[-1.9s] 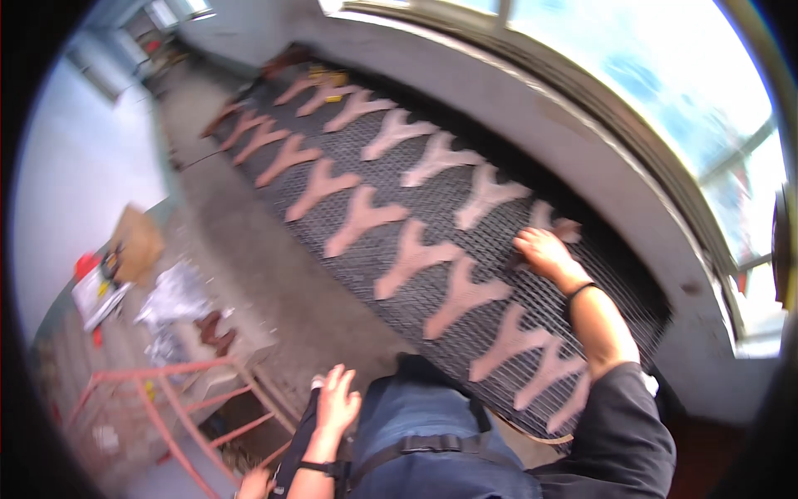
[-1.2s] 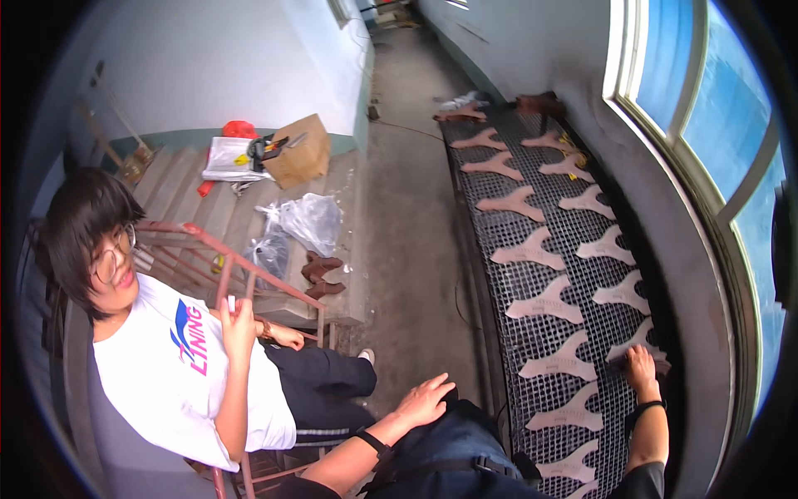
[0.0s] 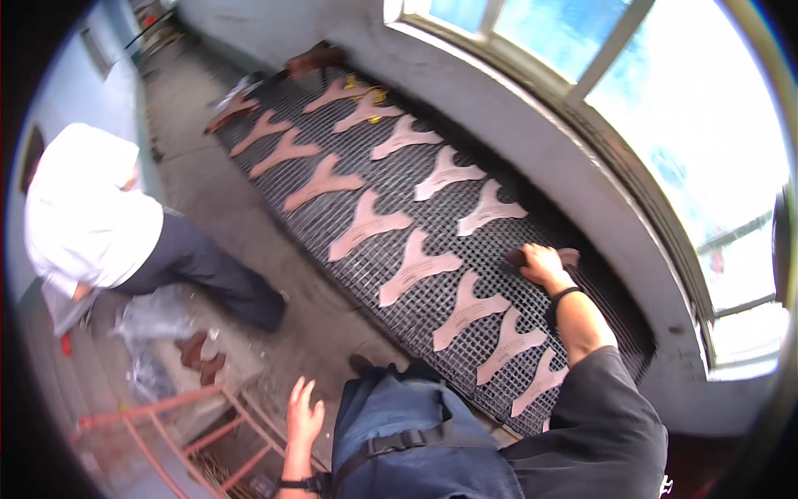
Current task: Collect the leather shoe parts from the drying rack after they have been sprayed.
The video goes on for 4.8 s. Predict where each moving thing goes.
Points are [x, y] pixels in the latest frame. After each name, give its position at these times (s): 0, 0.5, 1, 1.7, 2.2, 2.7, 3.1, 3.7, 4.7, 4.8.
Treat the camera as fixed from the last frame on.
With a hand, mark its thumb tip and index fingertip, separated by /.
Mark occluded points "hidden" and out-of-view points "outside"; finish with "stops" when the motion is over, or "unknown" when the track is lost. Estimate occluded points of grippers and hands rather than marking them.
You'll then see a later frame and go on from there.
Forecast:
first stack of Y-shaped leather pieces: [544, 259] [493, 212] [456, 181] [421, 147] [378, 124] [342, 100] [341, 106] [306, 124] [274, 106] [273, 93]
Y-shaped leather piece: [403, 136] [403, 136] [403, 136] [419, 149] hidden hidden hidden hidden hidden hidden
left hand: [320, 405]/[311, 384] [276, 371]/[271, 348] [269, 332]/[265, 309] [213, 250]/[216, 232] [221, 232]/[227, 215] [223, 220]/[229, 205] [224, 212]/[230, 195] [235, 135]/[255, 152] [243, 115]/[265, 128] [243, 110]/[267, 121]
right hand: [524, 270]/[528, 254] [478, 225]/[471, 219] [446, 198]/[437, 187] [405, 163]/[403, 154] [360, 138]/[354, 131] [318, 111]/[320, 109] [311, 119]/[312, 115] [270, 140]/[273, 138] [224, 114]/[229, 110] [215, 109]/[222, 106]

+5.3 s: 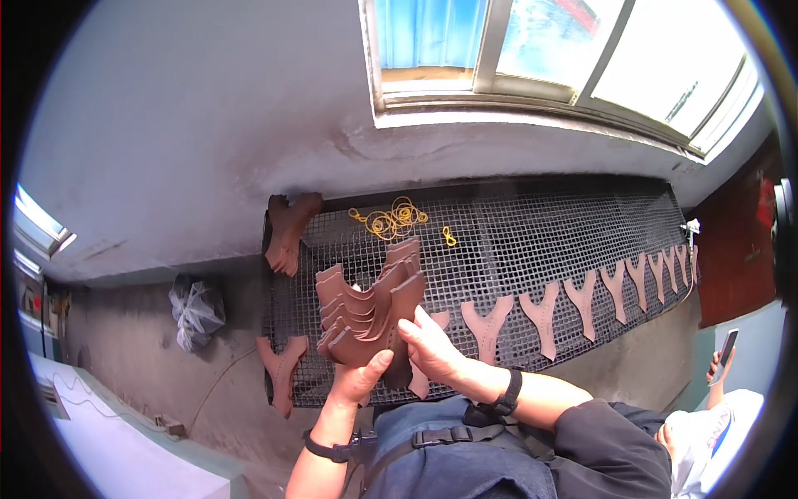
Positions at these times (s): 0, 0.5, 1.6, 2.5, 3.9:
first stack of Y-shaped leather pieces: [372, 314] [378, 342] [286, 361] stops
second stack of Y-shaped leather pieces: [289, 227] [289, 227] [289, 227] [292, 224] [369, 323]
left hand: [394, 355]/[377, 309] [380, 350]/[373, 327] [306, 396]/[270, 374] [286, 253]/[271, 225] [378, 358]/[383, 337]
right hand: [402, 324]/[384, 298] [389, 329]/[368, 325] [300, 384]/[306, 377] [421, 347]/[413, 347] [384, 331]/[373, 324]

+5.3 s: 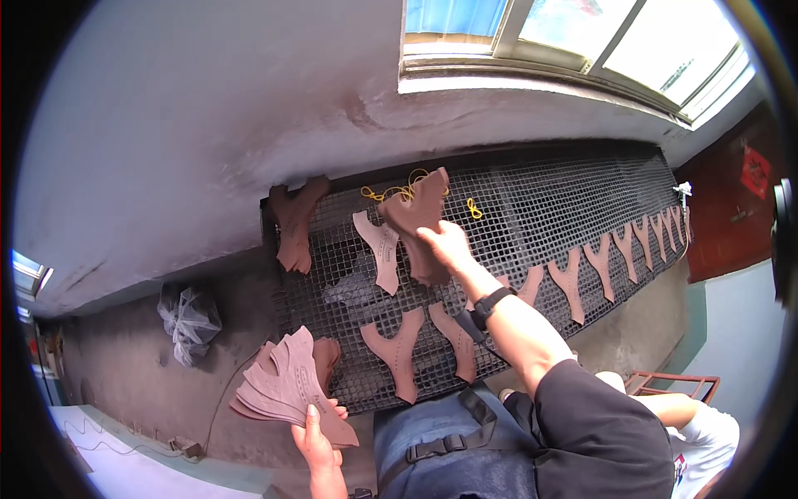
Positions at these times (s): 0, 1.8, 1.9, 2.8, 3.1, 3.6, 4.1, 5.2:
second stack of Y-shaped leather pieces: [287, 387] [307, 336] [256, 346] [430, 359] [451, 365] [483, 379] [518, 358] [618, 285]
Y-shaped leather piece: [418, 222] [450, 222] stops
Y-shaped leather piece: hidden hidden hidden hidden hidden hidden [575, 183] [606, 184]
left hand: [307, 406]/[319, 401] [305, 379]/[322, 374] [272, 397]/[293, 389] [427, 385]/[427, 376] [449, 387]/[449, 378] [483, 394]/[481, 386] [516, 376]/[508, 368] [613, 315]/[606, 303]
right hand: [419, 232]/[421, 229] [534, 205]/[536, 199] [598, 250]/[596, 237] [548, 194]/[548, 193] [541, 200]/[544, 200] [535, 203]/[542, 199] [574, 196]/[575, 193] [627, 290]/[604, 281]

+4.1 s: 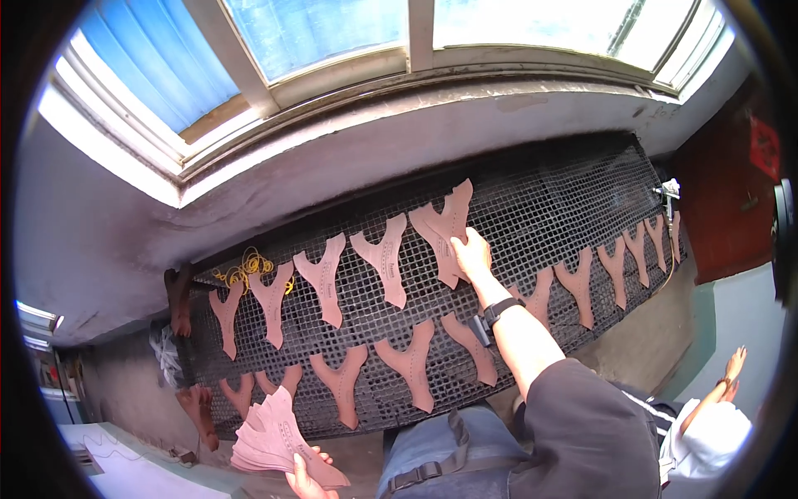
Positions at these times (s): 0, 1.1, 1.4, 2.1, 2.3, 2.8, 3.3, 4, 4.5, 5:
second stack of Y-shaped leather pieces: [274, 439] [410, 394] [457, 380] [554, 200] [544, 199] [575, 186] [617, 183] [620, 173] [627, 173] [591, 280]
Y-shaped leather piece: [449, 225] [504, 214] stops
left hand: [295, 452]/[302, 443] [425, 425]/[425, 405] [462, 410]/[463, 397] [534, 340]/[524, 330] [507, 379]/[497, 370] [499, 430]/[490, 425] [511, 405]/[505, 397] [569, 366]/[561, 360] [581, 352]/[573, 347] [557, 389]/[545, 385]
right hand: [453, 240]/[460, 234] [426, 405]/[415, 380] [476, 385]/[460, 367] [559, 207]/[552, 204] [550, 197]/[547, 194] [581, 186]/[582, 187] [619, 185]/[619, 188] [624, 177]/[625, 183] [629, 180]/[631, 189] [597, 280]/[590, 284]

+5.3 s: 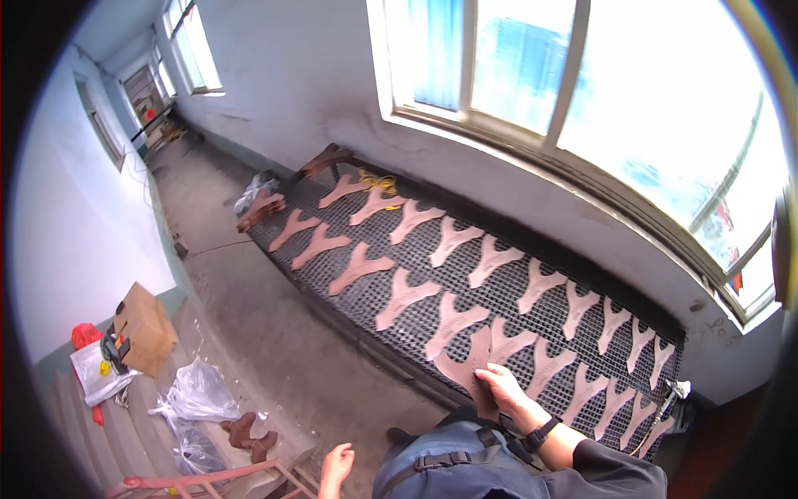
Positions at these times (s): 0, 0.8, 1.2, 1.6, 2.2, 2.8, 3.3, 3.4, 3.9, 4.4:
second stack of Y-shaped leather pieces: [471, 369] [324, 221] [323, 155] [323, 151] [323, 151] [326, 143] hidden hidden hidden hidden
left hand: [351, 453]/[347, 445] [274, 427]/[279, 428] [241, 394]/[244, 394] [232, 303]/[236, 304] [301, 172]/[305, 159] [323, 165]/[325, 148] [323, 199]/[334, 189] [319, 243]/[334, 238] [329, 369]/[341, 376] [364, 372]/[366, 369]
right hand: [479, 373]/[473, 372] [329, 220]/[331, 222] [315, 162]/[315, 164] [348, 202]/[347, 203] [302, 318]/[309, 318] [265, 326]/[273, 330] [314, 350]/[321, 351] [347, 377]/[356, 378] [351, 449]/[357, 449] [291, 482]/[288, 476]

